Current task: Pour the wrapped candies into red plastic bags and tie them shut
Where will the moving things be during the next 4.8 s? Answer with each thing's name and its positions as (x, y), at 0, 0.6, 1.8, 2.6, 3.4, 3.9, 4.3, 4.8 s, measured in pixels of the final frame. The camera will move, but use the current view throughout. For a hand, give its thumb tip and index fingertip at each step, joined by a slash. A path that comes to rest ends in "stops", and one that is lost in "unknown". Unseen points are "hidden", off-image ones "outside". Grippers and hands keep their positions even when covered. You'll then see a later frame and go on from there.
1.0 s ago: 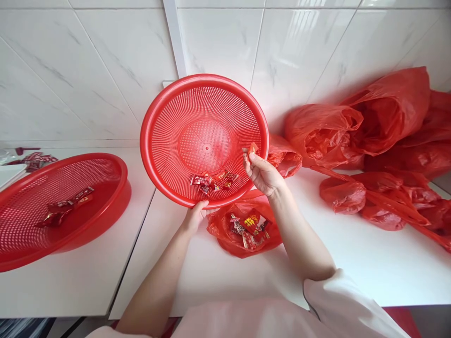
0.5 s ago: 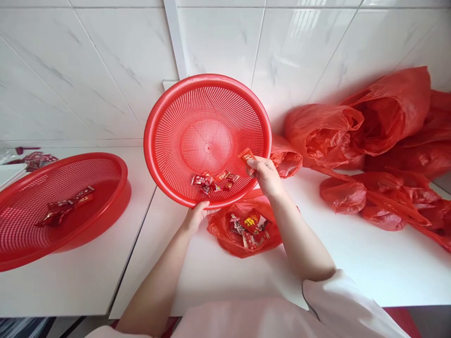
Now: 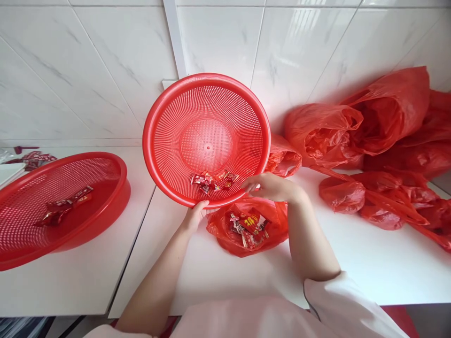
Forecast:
red plastic colander basket: (206, 141) (236, 149) (213, 142) (213, 142) (217, 143) (217, 143) (217, 142) (206, 139)
red and white wrapped candy: hidden hidden hidden hidden (203, 178) (214, 178) (231, 164) (239, 188)
left hand: (209, 200)/(219, 196) (220, 208)/(226, 204) (211, 202)/(219, 199) stops
right hand: (249, 192)/(240, 189) (234, 191)/(233, 186) (247, 163)/(246, 161) (257, 185)/(252, 184) (236, 173)/(232, 172) (220, 183)/(221, 181) (232, 167)/(234, 170) (248, 189)/(251, 192)

